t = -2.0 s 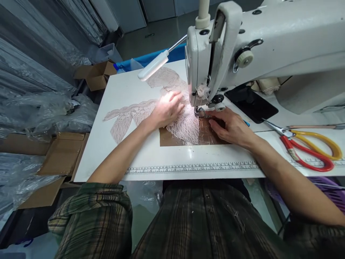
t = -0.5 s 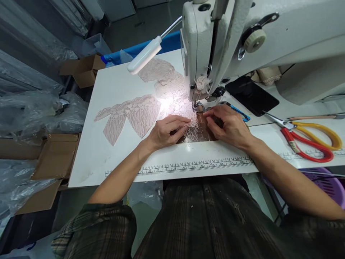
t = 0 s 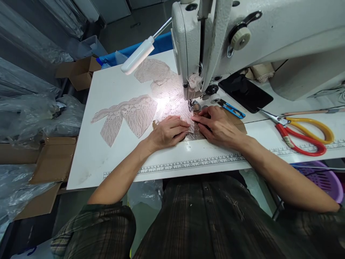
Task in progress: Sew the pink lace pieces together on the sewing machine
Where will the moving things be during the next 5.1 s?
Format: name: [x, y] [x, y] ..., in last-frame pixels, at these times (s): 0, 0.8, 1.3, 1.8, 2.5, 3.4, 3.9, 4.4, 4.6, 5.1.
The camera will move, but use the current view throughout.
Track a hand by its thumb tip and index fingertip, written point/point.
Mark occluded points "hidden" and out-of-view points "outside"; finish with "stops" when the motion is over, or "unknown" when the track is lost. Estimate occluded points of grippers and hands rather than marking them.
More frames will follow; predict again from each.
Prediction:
pink lace piece: [175, 108] [174, 107] [173, 105] [173, 102] [171, 100] [174, 100] [174, 99] [171, 97] [171, 95] [169, 92]
left hand: [187, 133]/[190, 133] [188, 134]/[190, 137] [189, 130]/[190, 131] [188, 124]/[189, 125] [188, 118]/[189, 120] [189, 122]/[188, 124] [189, 129]/[191, 127] [189, 126]/[189, 125] [188, 125]/[189, 122] [189, 125]/[190, 118]
right hand: [199, 126]/[190, 120] [200, 129]/[190, 128] [199, 128]/[189, 125] [197, 122]/[190, 116] [206, 110]/[202, 111] [200, 118]/[191, 116] [201, 121]/[190, 120] [199, 121]/[190, 117] [198, 120]/[190, 115] [198, 123]/[191, 118]

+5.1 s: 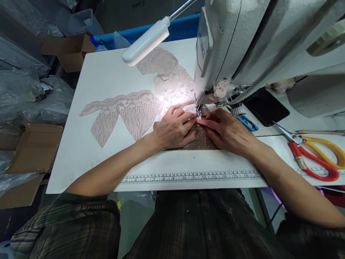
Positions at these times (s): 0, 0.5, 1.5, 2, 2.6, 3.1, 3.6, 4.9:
left hand: [195, 131]/[196, 124] [195, 131]/[197, 120] [196, 130]/[197, 118] [195, 129]/[198, 118] [194, 129]/[198, 118] [195, 129]/[199, 116] [187, 88]/[180, 97] [145, 116]/[138, 120]
right hand: [205, 131]/[197, 123] [207, 128]/[199, 123] [214, 121]/[212, 121] [218, 105]/[215, 117] [218, 103]/[217, 117] [216, 114]/[217, 119] [215, 118]/[214, 118] [214, 122]/[210, 119]

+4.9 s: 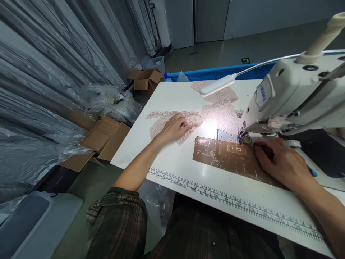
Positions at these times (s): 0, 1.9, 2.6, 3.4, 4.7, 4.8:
pink lace piece: [174, 124] hidden [226, 181] [234, 159] [224, 164] [221, 168]
right hand: [257, 150]/[252, 147] [196, 142]/[191, 130] [236, 194]/[246, 198] [255, 153]/[257, 154] [235, 143]/[241, 146] [226, 136]/[228, 139]

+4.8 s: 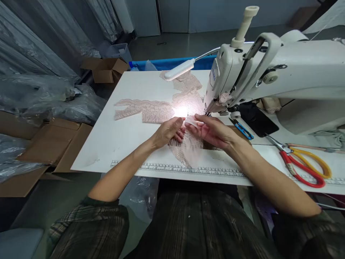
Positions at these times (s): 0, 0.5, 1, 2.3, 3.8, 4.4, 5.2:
pink lace piece: [188, 144] [187, 143] [186, 142] [188, 143] [189, 142] [188, 138] [188, 137]
left hand: [185, 121]/[187, 121] [187, 137]/[182, 119] [182, 137]/[185, 122] [189, 142]/[188, 123] [189, 139]/[190, 136] [187, 156]/[188, 157] [189, 160]/[191, 158]
right hand: [192, 118]/[195, 120] [206, 136]/[199, 130] [204, 136]/[197, 132] [204, 135]/[198, 125] [209, 133]/[201, 123] [209, 137]/[198, 132] [210, 139]/[199, 135]

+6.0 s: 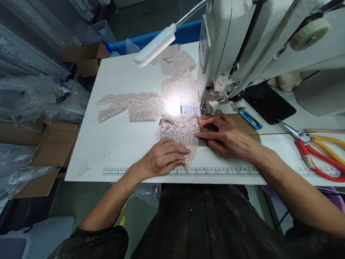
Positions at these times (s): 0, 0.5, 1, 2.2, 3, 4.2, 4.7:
pink lace piece: [180, 134] [182, 140] [183, 141] [188, 138] [189, 136] [191, 127] [188, 120]
left hand: [186, 164]/[187, 162] [192, 134]/[197, 126] [192, 144]/[196, 127] [200, 131]/[199, 118] [199, 129]/[203, 116] [199, 123]/[202, 113] [195, 105]/[192, 97]
right hand: [208, 140]/[195, 138] [208, 139]/[193, 138] [208, 140]/[195, 138] [209, 134]/[199, 131] [209, 133]/[199, 130] [209, 127]/[200, 122] [208, 129]/[199, 121]

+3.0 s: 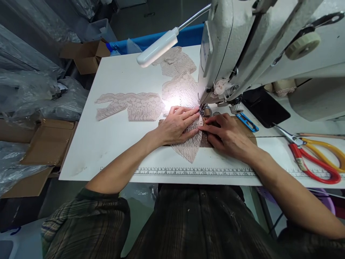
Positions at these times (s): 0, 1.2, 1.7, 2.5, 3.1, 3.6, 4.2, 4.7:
pink lace piece: [188, 137] [189, 128] [187, 122] [187, 118] [186, 118] [187, 116] stops
left hand: [197, 131]/[202, 118] [198, 125]/[201, 115] [194, 107]/[191, 99] [194, 141]/[190, 141] [195, 136]/[194, 134] [195, 138]/[197, 137] [194, 141]/[196, 142] [193, 142]/[195, 145]
right hand: [207, 134]/[198, 131] [208, 128]/[199, 123] [207, 131]/[198, 123] [215, 123]/[208, 121] [204, 137]/[202, 134] [208, 142]/[197, 143] [210, 133]/[198, 127] [212, 133]/[199, 132]

